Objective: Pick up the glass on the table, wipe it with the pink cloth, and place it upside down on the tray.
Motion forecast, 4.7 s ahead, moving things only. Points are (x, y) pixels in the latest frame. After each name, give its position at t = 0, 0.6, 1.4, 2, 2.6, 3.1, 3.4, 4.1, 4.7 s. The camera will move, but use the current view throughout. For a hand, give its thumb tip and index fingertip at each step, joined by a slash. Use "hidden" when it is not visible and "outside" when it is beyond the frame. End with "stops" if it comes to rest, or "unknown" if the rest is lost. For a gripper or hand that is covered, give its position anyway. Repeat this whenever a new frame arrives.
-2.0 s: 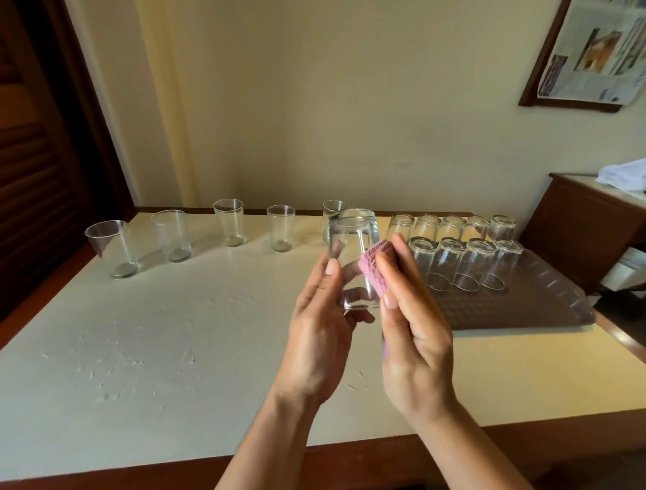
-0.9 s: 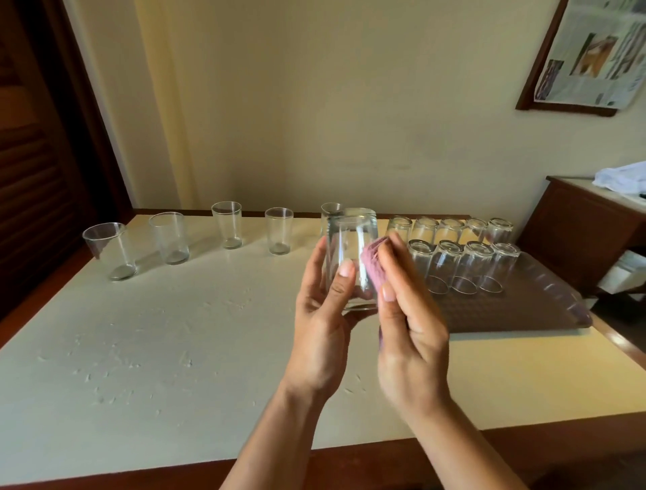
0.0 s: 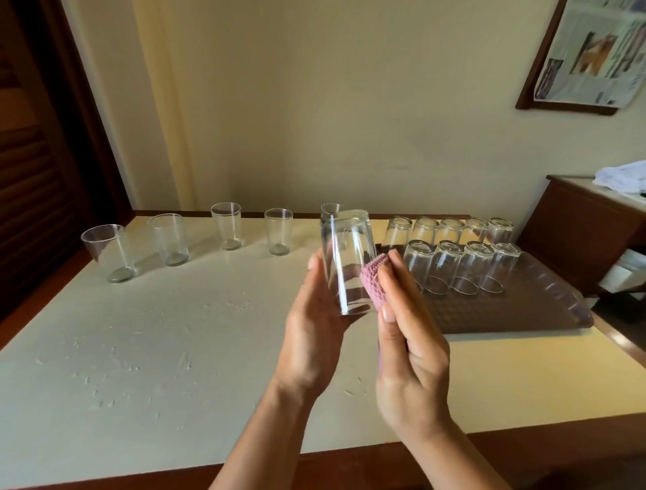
pink cloth: (373, 281) (378, 271) (365, 282) (378, 259) (371, 256) (362, 265) (372, 252) (356, 284) (368, 253)
clear drinking glass: (350, 262) (362, 265) (348, 269) (357, 266) (348, 266) (337, 259) (353, 274) (339, 262) (350, 272)
left hand: (334, 260)/(367, 245) (359, 280)/(355, 245) (349, 263)/(352, 241) (350, 278)/(342, 241) (369, 278)/(355, 246) (347, 263)/(334, 232) (353, 282)/(333, 245) (330, 263)/(326, 244) (351, 281)/(342, 254)
right hand: (383, 307)/(383, 271) (390, 297)/(388, 263) (375, 308)/(371, 274) (388, 282)/(388, 246) (382, 280)/(382, 244) (373, 291)/(372, 254) (384, 273)/(383, 238) (367, 309)/(362, 275) (383, 272)/(380, 237)

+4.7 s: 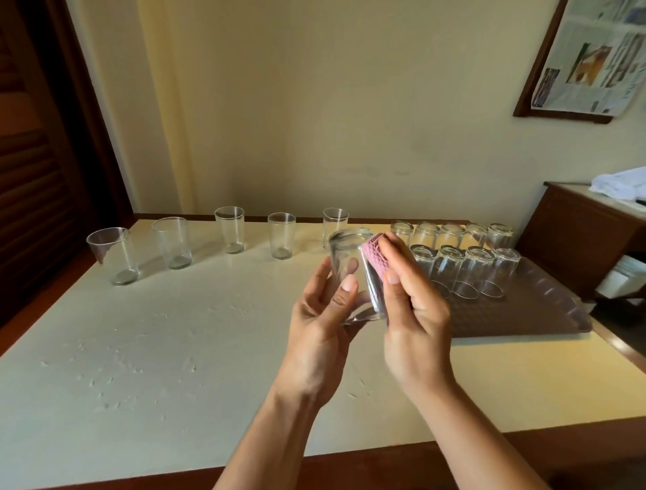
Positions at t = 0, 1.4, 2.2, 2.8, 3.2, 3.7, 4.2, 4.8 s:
pink cloth: (374, 257) (366, 273) (387, 281) (428, 303) (538, 319) (566, 313) (554, 320) (556, 319)
clear drinking glass: (356, 276) (361, 303) (373, 318) (368, 295) (477, 301) (513, 298) (524, 297) (527, 277)
left hand: (358, 285)/(348, 258) (389, 321)/(362, 270) (402, 337)/(380, 282) (408, 314)/(382, 284) (520, 321)/(497, 280) (557, 310)/(534, 274) (567, 308)/(559, 267) (532, 268)/(563, 255)
right hand: (389, 276)/(387, 241) (392, 279)/(364, 263) (409, 277)/(384, 268) (447, 298)/(421, 288) (557, 322)/(538, 308) (577, 332)/(570, 310) (566, 335)/(558, 315) (565, 336)/(556, 315)

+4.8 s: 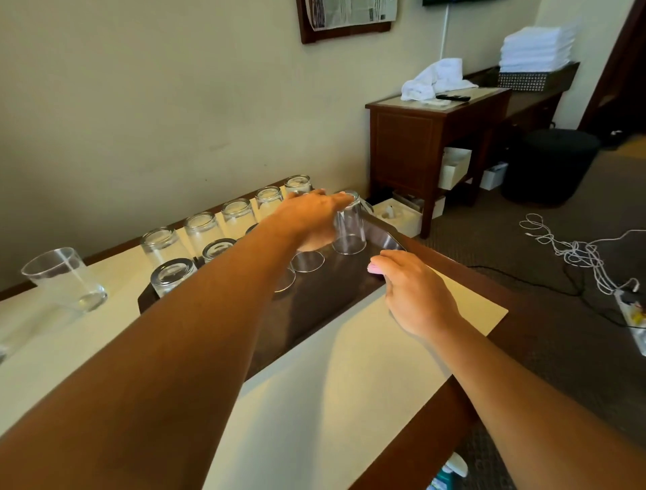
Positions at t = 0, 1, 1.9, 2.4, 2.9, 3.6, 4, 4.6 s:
pink cloth: (376, 268) (376, 268) (213, 331) (38, 407) (48, 411) (55, 412) (13, 441) outside
left hand: (327, 224)/(353, 191) (340, 246)/(334, 198) (112, 360)/(118, 308) outside outside outside outside outside
right hand: (390, 283)/(374, 264) (385, 282)/(378, 257) (240, 334)/(211, 313) (72, 413)/(35, 412) (60, 416)/(39, 393) (83, 409)/(49, 404) (13, 425)/(15, 377) outside

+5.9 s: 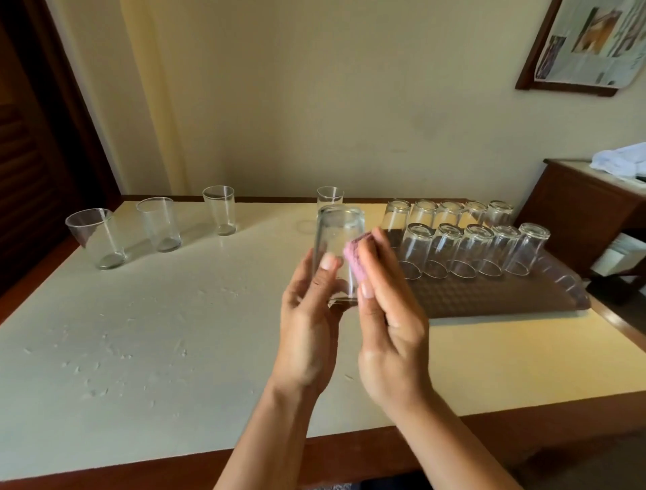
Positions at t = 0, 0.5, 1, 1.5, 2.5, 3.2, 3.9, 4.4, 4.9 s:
pink cloth: (355, 259) (360, 265) (383, 247) (358, 257) (379, 238) (379, 252) (363, 260) (372, 232) (361, 255)
clear drinking glass: (339, 253) (340, 259) (356, 264) (336, 247) (359, 261) (355, 257) (346, 262) (355, 255) (341, 248)
left hand: (347, 261)/(346, 241) (330, 257)/(337, 228) (361, 272)/(354, 229) (356, 257)/(347, 224) (364, 269)/(356, 234) (352, 268)/(362, 238) (336, 259)/(360, 244) (359, 268)/(343, 228) (362, 262)/(346, 230)
right hand: (363, 286)/(365, 248) (361, 292)/(362, 255) (391, 258)/(392, 217) (370, 281)/(369, 244) (387, 258)/(391, 218) (386, 272)/(387, 233) (371, 280)/(366, 244) (380, 252)/(382, 213) (371, 278)/(367, 240)

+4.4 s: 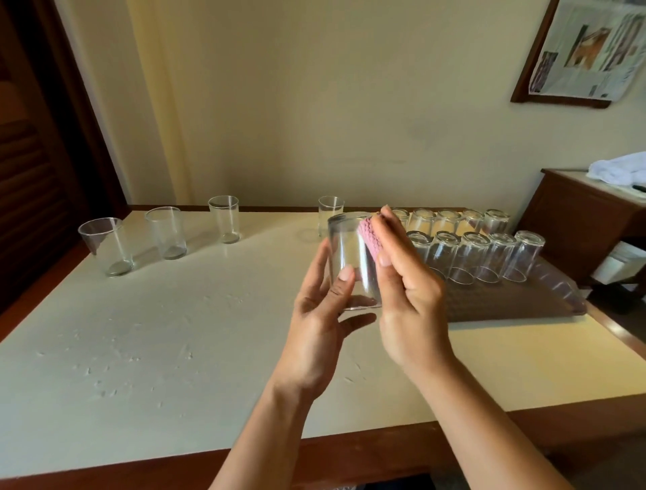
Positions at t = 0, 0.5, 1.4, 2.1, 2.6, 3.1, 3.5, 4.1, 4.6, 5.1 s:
pink cloth: (369, 238) (360, 260) (367, 268) (361, 264) (368, 273) (376, 258) (385, 256) (352, 265) (368, 271) (362, 277)
clear drinking glass: (354, 261) (341, 254) (351, 261) (338, 252) (349, 268) (359, 283) (366, 284) (353, 297) (365, 313) (361, 306)
left hand: (358, 272)/(343, 235) (361, 266)/(346, 237) (352, 267)/(361, 246) (359, 267)/(353, 242) (354, 278)/(349, 240) (365, 289)/(348, 246) (371, 295)/(355, 255) (379, 307)/(352, 259) (387, 327)/(368, 274) (388, 315)/(361, 271)
right hand: (378, 257)/(379, 220) (369, 282)/(365, 246) (377, 291)/(376, 254) (370, 287)/(367, 251) (373, 294)/(370, 260) (385, 277)/(383, 240) (396, 273)/(395, 234) (372, 266)/(350, 250) (388, 268)/(364, 257) (386, 277)/(361, 264)

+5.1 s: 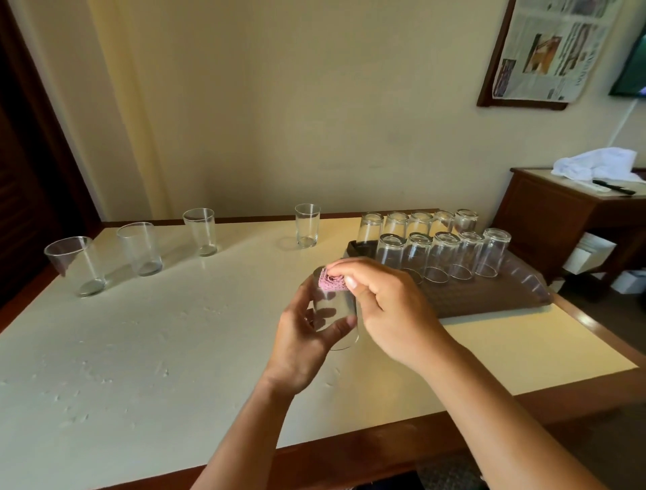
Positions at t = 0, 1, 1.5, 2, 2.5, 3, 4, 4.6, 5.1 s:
pink cloth: (333, 281) (436, 311) (437, 311) (422, 329) (332, 315) (319, 284) (319, 287) (349, 342) (348, 342)
clear drinking glass: (335, 309) (412, 287) stops
clear drinking glass: (308, 225) (308, 225) (308, 225) (308, 225) (308, 225) (308, 225) (284, 227) (283, 292) (291, 276)
left hand: (360, 316)/(334, 275) (429, 302)/(409, 261) (425, 302)/(401, 268) (358, 315)/(345, 293) (312, 295)/(297, 280) (315, 241)/(293, 227) (289, 231)/(274, 230) (269, 296)/(281, 298) (264, 258)/(294, 265)
right hand: (356, 279)/(331, 268) (444, 323)/(438, 306) (447, 332)/(440, 306) (435, 346)/(419, 318) (344, 322)/(332, 307) (326, 288)/(319, 274) (329, 292)/(319, 276) (362, 353)/(350, 332) (364, 351)/(350, 327)

